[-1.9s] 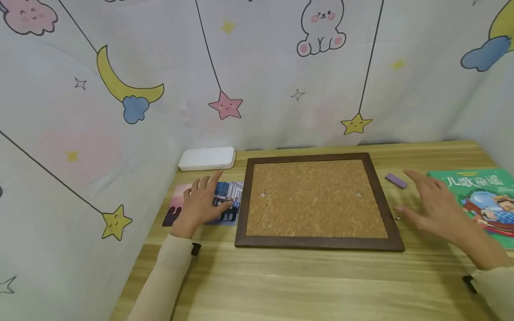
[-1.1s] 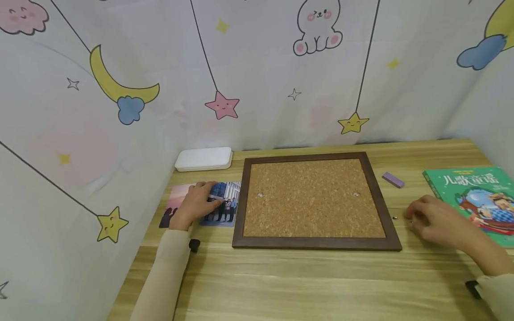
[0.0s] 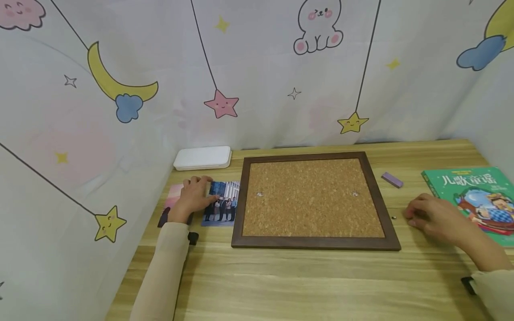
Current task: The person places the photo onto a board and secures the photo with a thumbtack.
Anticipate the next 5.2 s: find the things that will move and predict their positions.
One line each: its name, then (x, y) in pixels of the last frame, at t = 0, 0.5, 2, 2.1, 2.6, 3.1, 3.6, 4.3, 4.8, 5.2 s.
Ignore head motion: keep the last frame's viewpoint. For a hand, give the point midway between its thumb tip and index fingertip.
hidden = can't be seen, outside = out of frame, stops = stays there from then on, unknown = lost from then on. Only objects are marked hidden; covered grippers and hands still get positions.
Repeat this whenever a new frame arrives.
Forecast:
blue group photo: (220, 203) (219, 206) (218, 187) (219, 187) (232, 186) (256, 187) (274, 185) (291, 186) (298, 187) (309, 188)
small metal thumbtack: hidden hidden (400, 205) (399, 204) (396, 204) (390, 198) (382, 196) (367, 185) (355, 181) (353, 179)
left hand: (212, 187) (207, 187) (202, 166) (202, 166) (213, 165) (238, 165) (255, 163) (273, 164) (280, 165) (292, 166)
right hand: (399, 220) (397, 218) (395, 208) (394, 207) (392, 207) (386, 200) (378, 196) (361, 185) (349, 181) (346, 179)

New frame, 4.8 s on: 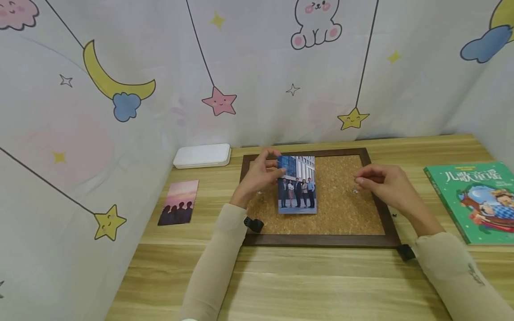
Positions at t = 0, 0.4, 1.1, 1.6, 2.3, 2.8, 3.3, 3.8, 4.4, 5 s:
blue group photo: (297, 185) (308, 186) (320, 188) (328, 188) (334, 188) stops
left hand: (279, 163) (291, 164) (303, 165) (309, 165) (316, 166) (317, 167) (316, 169) (314, 170) stops
right hand: (349, 178) (346, 177) (341, 177) (342, 176) (345, 175) (347, 176) (348, 177) (346, 174) (347, 176) (342, 170)

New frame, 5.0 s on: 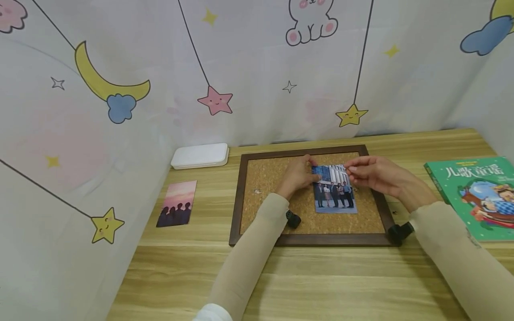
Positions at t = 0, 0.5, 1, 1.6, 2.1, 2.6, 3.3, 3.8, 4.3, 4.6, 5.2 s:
small metal thumbtack: (347, 169) (340, 165) (336, 165) (333, 166) stops
right hand: (341, 168) (333, 166) (330, 165) (327, 166) stops

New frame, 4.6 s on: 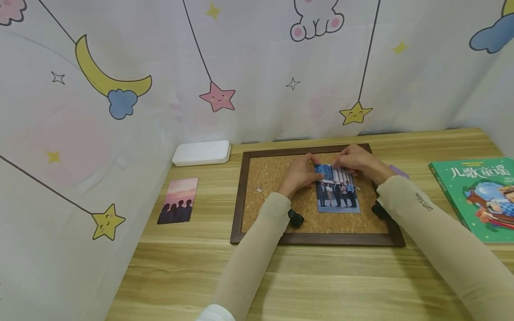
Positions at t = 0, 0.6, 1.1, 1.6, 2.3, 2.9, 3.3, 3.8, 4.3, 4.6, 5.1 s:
left hand: (315, 170) (315, 170) (315, 170) (315, 170) (315, 170) (315, 170) (312, 173) (263, 169) (223, 175) (208, 179) (187, 183)
right hand: (328, 168) (327, 167) (327, 167) (327, 168) (328, 166) (329, 161) (342, 158) (372, 181) (383, 195) (386, 201) (389, 208)

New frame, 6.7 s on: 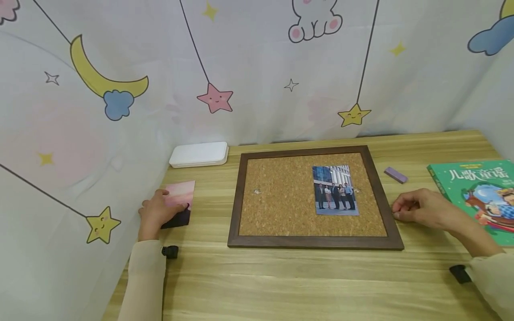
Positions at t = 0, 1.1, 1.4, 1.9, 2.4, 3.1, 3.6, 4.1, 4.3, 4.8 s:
pink sunset silhouette photo: (177, 203) (180, 203) (182, 200) (188, 186) (215, 186) (247, 187) (262, 186) (270, 186) (274, 185) (280, 185)
small metal thumbtack: (394, 214) (393, 211) (395, 207) (392, 194) (385, 187) (366, 181) (359, 180) stops
left hand: (173, 199) (169, 199) (170, 195) (177, 181) (203, 181) (235, 183) (249, 180) (257, 180) (261, 180) (267, 180)
right hand: (385, 213) (386, 209) (388, 205) (385, 194) (378, 187) (360, 180) (353, 180) stops

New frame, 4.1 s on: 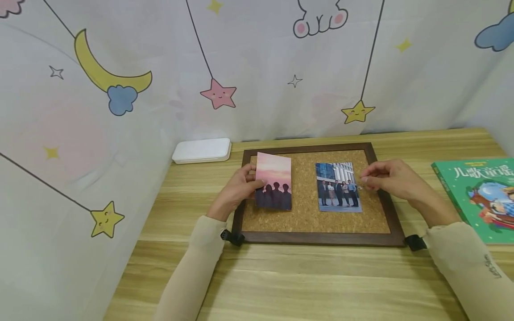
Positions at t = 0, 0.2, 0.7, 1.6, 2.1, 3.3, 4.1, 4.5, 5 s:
pink sunset silhouette photo: (274, 182) (277, 181) (283, 182) (288, 185) stops
small metal thumbtack: (361, 177) (361, 178) (360, 178) (360, 179) (361, 178) (360, 178) (361, 176) (355, 171) (339, 165)
left hand: (260, 177) (263, 177) (270, 177) (275, 180) (275, 181) (274, 183) (272, 188) (273, 178) (273, 178)
right hand: (356, 179) (356, 179) (355, 179) (355, 179) (355, 179) (356, 179) (355, 177) (350, 171) (333, 166)

